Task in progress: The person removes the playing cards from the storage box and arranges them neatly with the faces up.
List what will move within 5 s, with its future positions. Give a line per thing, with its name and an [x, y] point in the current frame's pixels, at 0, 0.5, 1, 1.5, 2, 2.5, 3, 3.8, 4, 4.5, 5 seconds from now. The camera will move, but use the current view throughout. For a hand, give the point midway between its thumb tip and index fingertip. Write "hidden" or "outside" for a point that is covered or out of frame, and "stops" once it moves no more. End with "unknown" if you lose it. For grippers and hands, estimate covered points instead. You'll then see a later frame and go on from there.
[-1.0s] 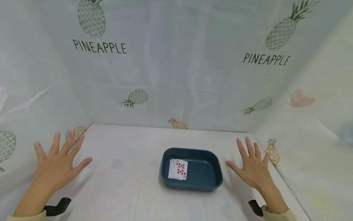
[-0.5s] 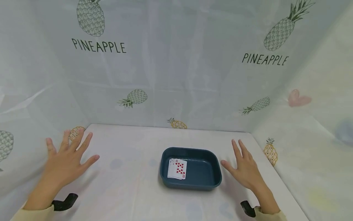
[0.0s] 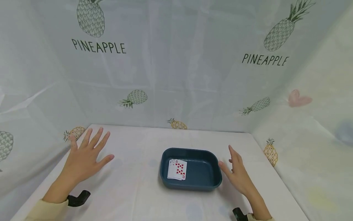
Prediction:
ten of hearts card: [180, 169] [180, 169] [180, 169] [180, 169] [180, 169] [181, 169] [181, 170] [182, 164] [181, 159] [160, 143] [150, 151]
left hand: [109, 146] [135, 147] [157, 152] [174, 157] [182, 163] [184, 172] [184, 173] [186, 166] [184, 162] [162, 144] [152, 153]
right hand: [227, 155] [222, 159] [219, 165] [218, 171] stops

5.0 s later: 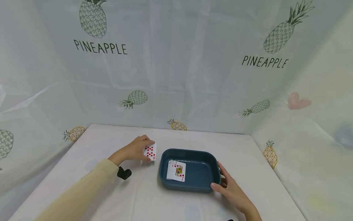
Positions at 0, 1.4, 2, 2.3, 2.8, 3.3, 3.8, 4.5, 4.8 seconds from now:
ten of hearts card: [150, 152] [149, 157] [147, 157] stops
left hand: [152, 154] [152, 160] [151, 159] [151, 159] [153, 148] [172, 150] [182, 166] [181, 173] [181, 174]

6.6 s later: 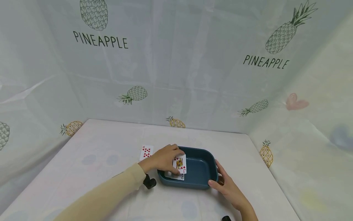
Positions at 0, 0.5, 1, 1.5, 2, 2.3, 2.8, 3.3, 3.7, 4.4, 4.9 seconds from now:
jack of hearts card: [179, 163] [173, 149] [154, 145] [140, 149] [135, 151] stops
left hand: [183, 166] [176, 151] [155, 147] [141, 151] [136, 153] [136, 154] [136, 155] [136, 154] [136, 155] [136, 155] [141, 147]

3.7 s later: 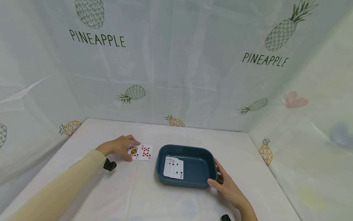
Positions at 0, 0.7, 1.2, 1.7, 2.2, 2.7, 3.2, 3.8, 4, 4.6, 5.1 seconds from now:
two of spades card: [177, 169] [177, 169] [177, 169] [177, 169] [177, 169] [178, 169] [179, 168] [180, 167] [182, 166] [183, 160] [164, 154]
left hand: [135, 155] [135, 155] [140, 147] [168, 150] [181, 166] [182, 169] [183, 170] [185, 169] [186, 169] [187, 163] [167, 155]

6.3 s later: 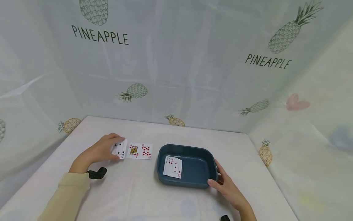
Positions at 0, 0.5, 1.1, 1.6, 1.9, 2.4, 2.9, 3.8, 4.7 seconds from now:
left hand: [120, 151] [120, 152] [119, 154] [120, 155] [121, 155] [121, 152] [126, 146] [177, 160] [179, 171]

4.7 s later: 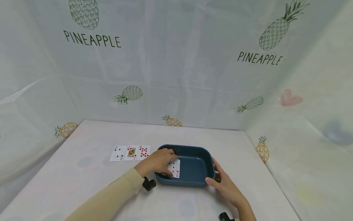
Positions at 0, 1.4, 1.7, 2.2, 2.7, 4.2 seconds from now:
three of diamonds card: [174, 168] [178, 163] [178, 163] [178, 161] [164, 150] [105, 152]
left hand: [177, 170] [182, 166] [182, 166] [181, 163] [167, 152] [105, 156]

